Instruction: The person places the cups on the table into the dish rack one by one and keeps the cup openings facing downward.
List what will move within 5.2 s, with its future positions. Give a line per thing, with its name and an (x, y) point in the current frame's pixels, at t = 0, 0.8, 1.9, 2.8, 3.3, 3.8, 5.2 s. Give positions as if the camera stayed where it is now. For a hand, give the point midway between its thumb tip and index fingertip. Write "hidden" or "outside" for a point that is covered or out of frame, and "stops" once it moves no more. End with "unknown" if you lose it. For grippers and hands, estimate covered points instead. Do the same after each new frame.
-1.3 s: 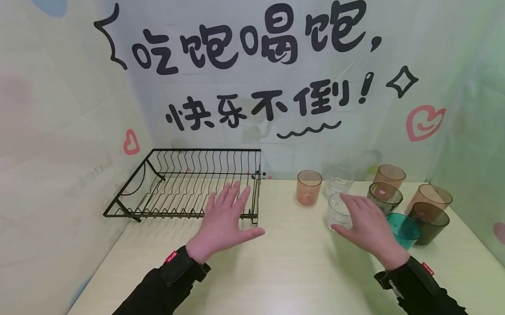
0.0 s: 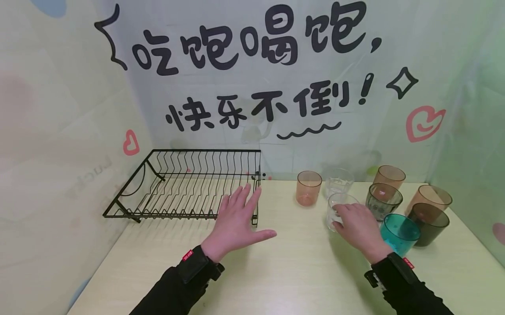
clear glass tumbler: (339, 213) (339, 213) (330, 199) (325, 188) (318, 184) (308, 186) (300, 187)
left hand: (264, 208) (269, 205) (274, 198) (275, 191) (279, 189) (281, 188) (284, 185)
right hand: (328, 214) (331, 215) (327, 207) (325, 198) (321, 196) (311, 195) (307, 193)

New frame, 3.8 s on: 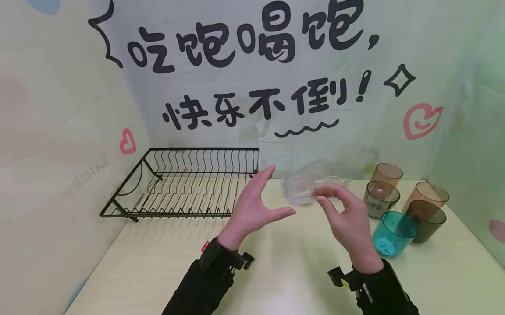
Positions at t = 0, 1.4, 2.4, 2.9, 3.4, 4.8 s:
clear glass tumbler: (306, 184) (298, 185) (294, 186) (292, 188) (285, 187) (249, 183)
left hand: (279, 186) (282, 184) (278, 184) (277, 184) (268, 183) (238, 179)
right hand: (309, 193) (305, 191) (301, 192) (305, 192) (310, 192) (342, 202)

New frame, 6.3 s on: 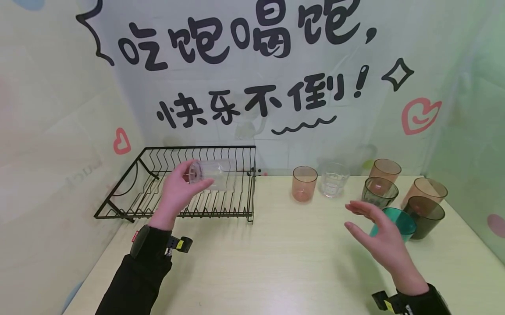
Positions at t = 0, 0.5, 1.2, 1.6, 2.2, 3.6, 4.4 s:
clear glass tumbler: (210, 175) (194, 171) (178, 168) (172, 166) (165, 164) (160, 164) (160, 165)
left hand: (202, 169) (189, 165) (174, 160) (169, 160) (160, 158) (158, 164) (153, 162)
right hand: (340, 211) (327, 217) (324, 227) (323, 230) (323, 232) (325, 236) (326, 236)

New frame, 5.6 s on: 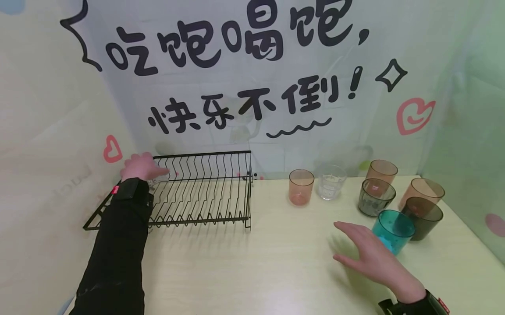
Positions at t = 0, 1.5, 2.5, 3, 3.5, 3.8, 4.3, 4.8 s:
left hand: (160, 166) (201, 176) (220, 185) (225, 192) (229, 198) (230, 201) (231, 203) (233, 205)
right hand: (327, 237) (342, 224) (364, 218) (373, 222) (374, 228) (374, 232) (373, 233) (374, 236)

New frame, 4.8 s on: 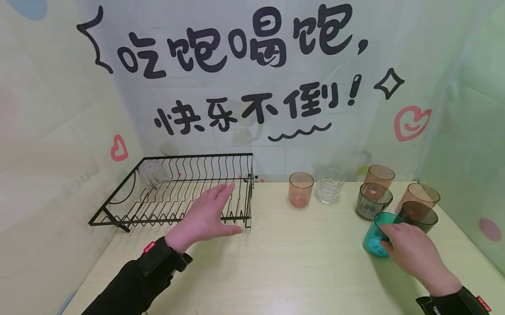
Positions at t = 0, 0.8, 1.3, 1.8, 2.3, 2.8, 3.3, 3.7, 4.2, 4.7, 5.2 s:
teal plastic cup: (381, 234) (366, 225) (355, 217) (346, 207) (338, 200) (329, 193) (320, 191) (319, 189) (315, 186) (308, 187) (305, 187)
left hand: (235, 204) (244, 204) (253, 203) (260, 202) (265, 201) unknown
right hand: (371, 237) (358, 229) (351, 223) (342, 216) (336, 208) (329, 204) (321, 201) (319, 198) (317, 196) (312, 196) (311, 194)

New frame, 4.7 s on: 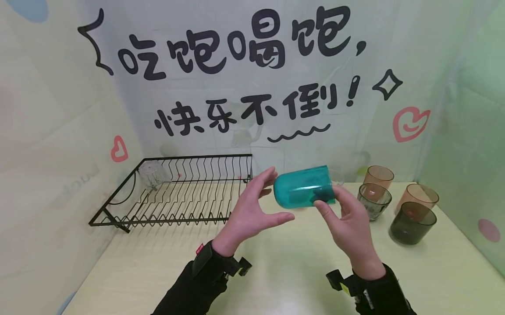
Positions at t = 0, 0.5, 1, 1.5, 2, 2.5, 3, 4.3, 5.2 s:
teal plastic cup: (303, 187) (300, 187) (299, 189) (299, 188) (295, 185) (285, 182) (272, 180) (243, 179) (223, 174)
left hand: (279, 190) (280, 187) (280, 185) (279, 183) (275, 180) (266, 178) (254, 177) (228, 175) (210, 168)
right hand: (311, 196) (309, 195) (308, 194) (308, 193) (309, 192) (314, 191) (320, 192) (337, 203) (350, 208)

